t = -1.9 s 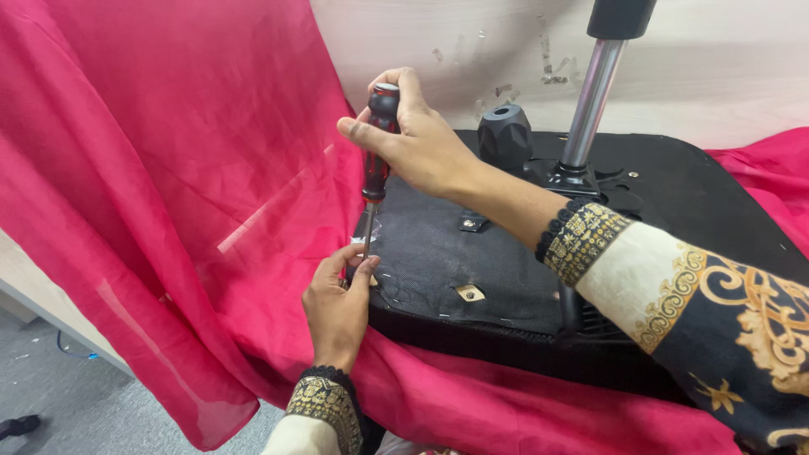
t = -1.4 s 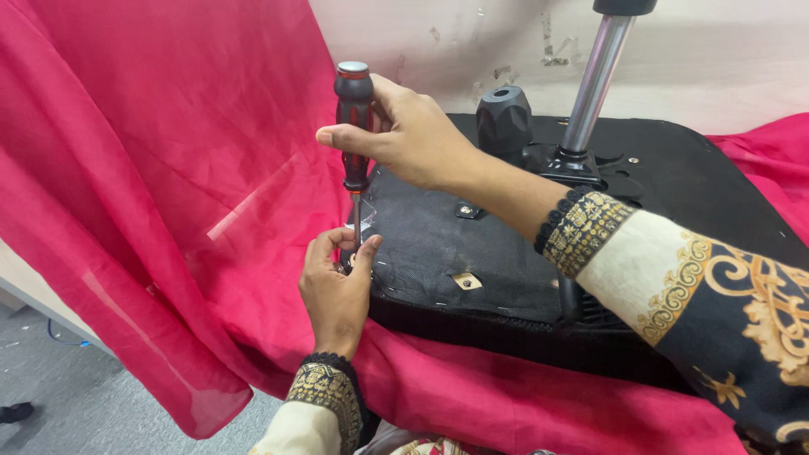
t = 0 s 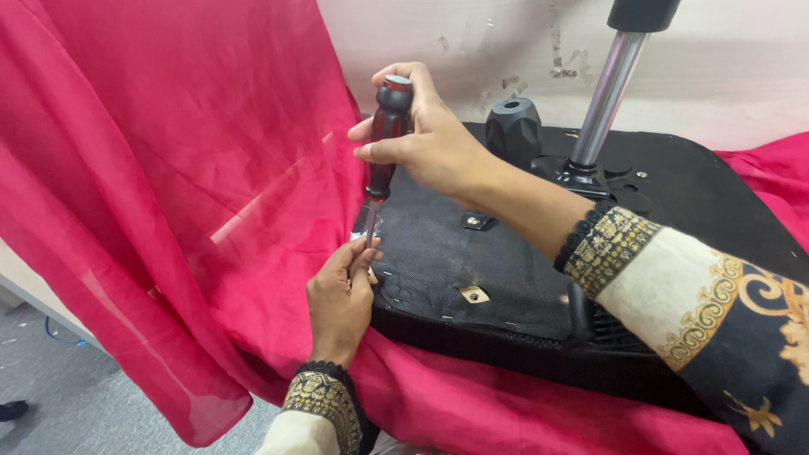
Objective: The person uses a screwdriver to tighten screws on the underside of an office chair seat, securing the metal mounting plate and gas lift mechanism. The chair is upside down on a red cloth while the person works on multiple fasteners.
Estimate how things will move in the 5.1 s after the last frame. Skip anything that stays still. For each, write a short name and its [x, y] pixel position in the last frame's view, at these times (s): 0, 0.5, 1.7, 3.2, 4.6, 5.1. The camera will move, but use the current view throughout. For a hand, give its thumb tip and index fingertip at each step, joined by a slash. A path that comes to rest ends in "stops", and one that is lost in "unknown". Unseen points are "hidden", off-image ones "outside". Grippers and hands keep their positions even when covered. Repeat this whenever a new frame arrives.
black and red screwdriver: [382, 164] [380, 169] [364, 169] [373, 179] [373, 190] [375, 188]
left hand: [370, 251]/[374, 238] [379, 248]/[367, 247] [369, 242]/[375, 233] [368, 270]/[372, 254] [373, 272]/[370, 262] [370, 276]/[371, 261]
right hand: [365, 151]/[376, 84] [371, 161]/[363, 48] [354, 161]/[331, 80] [347, 190]/[357, 160] [367, 181]/[375, 126] [369, 175]/[350, 128]

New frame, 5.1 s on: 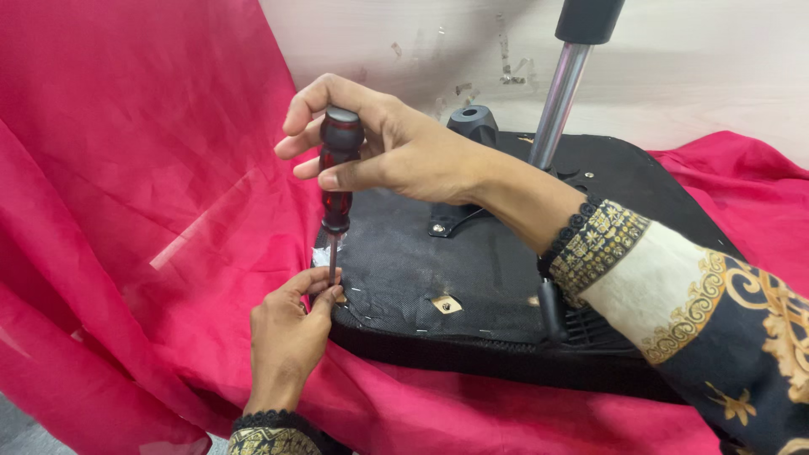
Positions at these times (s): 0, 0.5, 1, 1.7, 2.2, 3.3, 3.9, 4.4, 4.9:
black and red screwdriver: [336, 198] [333, 187] [318, 200] [326, 186] [329, 184] [342, 191] [345, 189] [328, 192] [336, 188]
right hand: [329, 184]/[304, 133] [352, 174]/[302, 99] [315, 197]/[291, 133] [309, 169]/[307, 95] [304, 156]/[301, 93] [304, 160]/[359, 121] [317, 170]/[349, 109] [316, 179]/[313, 138] [324, 177]/[314, 131]

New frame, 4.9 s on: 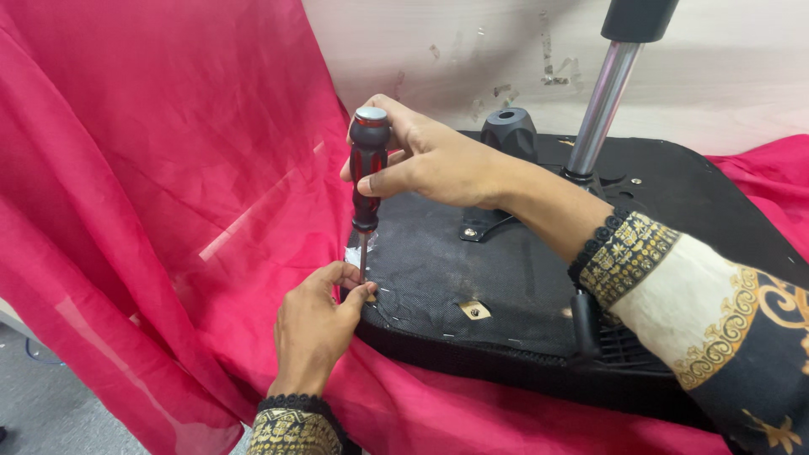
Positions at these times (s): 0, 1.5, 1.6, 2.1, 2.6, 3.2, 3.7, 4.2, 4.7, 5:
black and red screwdriver: [367, 198] [365, 190] [369, 191] [398, 192] [375, 195] [375, 189] [358, 200] stops
left hand: [373, 287]/[357, 287] [357, 276]/[351, 270] [360, 282]/[352, 269] [364, 280]/[353, 275] [359, 289]/[357, 273] [360, 285]/[353, 276] [362, 290]/[357, 276] [363, 291]/[356, 280] stops
right hand: [355, 187]/[347, 143] [364, 160]/[342, 135] [365, 159]/[357, 133] [377, 140]/[433, 131] [376, 177]/[376, 128] [353, 170]/[367, 111] [361, 176]/[338, 128] [355, 184]/[299, 122] [359, 165]/[329, 115] [350, 173]/[328, 120]

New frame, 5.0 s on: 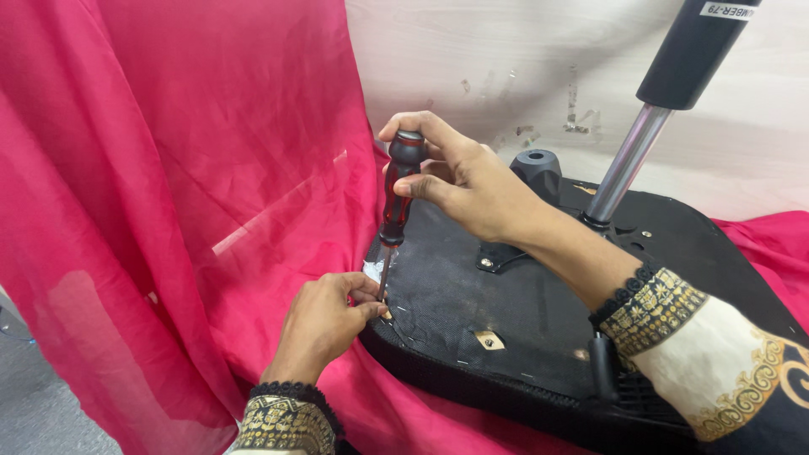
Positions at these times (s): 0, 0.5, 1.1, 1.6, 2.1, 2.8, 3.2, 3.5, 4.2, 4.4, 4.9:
black and red screwdriver: [396, 215] [398, 212] [408, 212] [403, 207] [402, 206] [399, 211] [393, 210] [402, 212] [418, 213] [415, 210] [422, 206]
right hand: [395, 188]/[384, 138] [401, 171]/[386, 132] [405, 188]/[406, 144] [404, 179]/[379, 126] [408, 177]/[400, 133] [399, 182]/[380, 143] [390, 184]/[382, 145] [379, 177]/[412, 134] [418, 193]/[430, 160] [405, 197]/[426, 162] [418, 195]/[401, 146]

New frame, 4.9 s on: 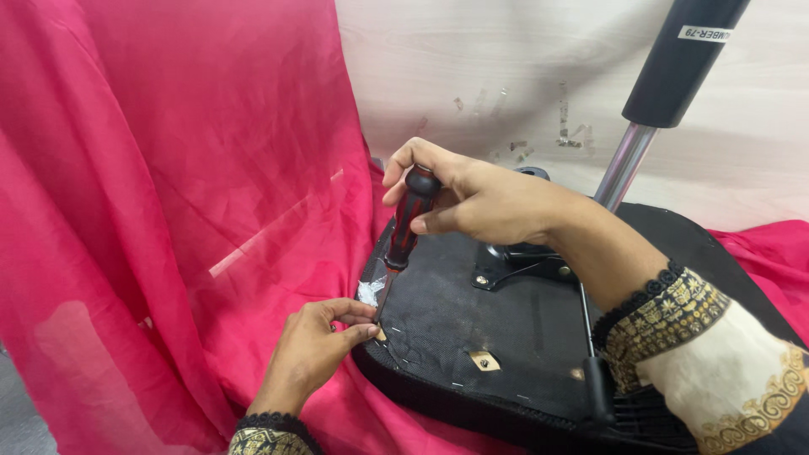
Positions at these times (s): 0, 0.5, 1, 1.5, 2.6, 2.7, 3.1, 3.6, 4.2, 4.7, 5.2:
black and red screwdriver: [401, 243] [513, 222] [533, 239] [515, 240] [512, 238] [512, 238] [518, 246] [515, 243] [517, 240] [525, 238] [534, 225]
small metal screw: hidden [399, 292] [431, 318] [466, 345] [471, 353] [473, 356] [465, 332] [475, 345] [487, 343] [480, 339] [479, 341]
left hand: [371, 328]/[367, 315] [421, 298]/[421, 275] [474, 308]/[485, 290] [480, 334]/[492, 316] [478, 347]/[474, 328] [483, 343]/[476, 326] [470, 319]/[453, 316] [478, 346]/[485, 341] [500, 353]/[485, 339] [492, 345]/[476, 332] [495, 355]/[471, 333]
right hand: [395, 233]/[377, 183] [512, 196]/[529, 165] [530, 221]/[548, 189] [523, 215]/[535, 191] [518, 215]/[527, 186] [520, 215]/[531, 187] [533, 217]/[550, 200] [533, 213]/[548, 191] [530, 208]/[543, 188] [531, 206]/[544, 185] [547, 163]/[568, 157]

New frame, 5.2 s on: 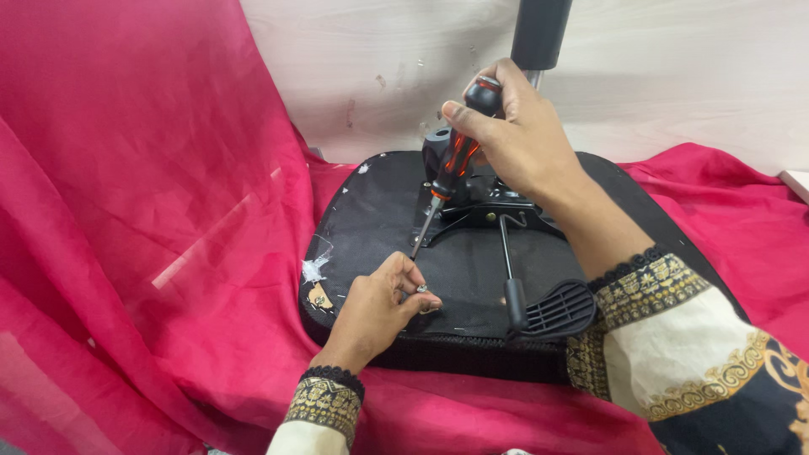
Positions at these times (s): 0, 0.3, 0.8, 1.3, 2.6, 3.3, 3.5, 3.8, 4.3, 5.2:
black and red screwdriver: [451, 172] [456, 183] [455, 189] [463, 186] [461, 191] stops
left hand: [438, 300]/[414, 285] [428, 295]/[417, 284] [432, 303]/[417, 291] [435, 305]/[427, 283] [441, 303]/[430, 284] [442, 304]/[429, 288] [436, 305]/[426, 280] stops

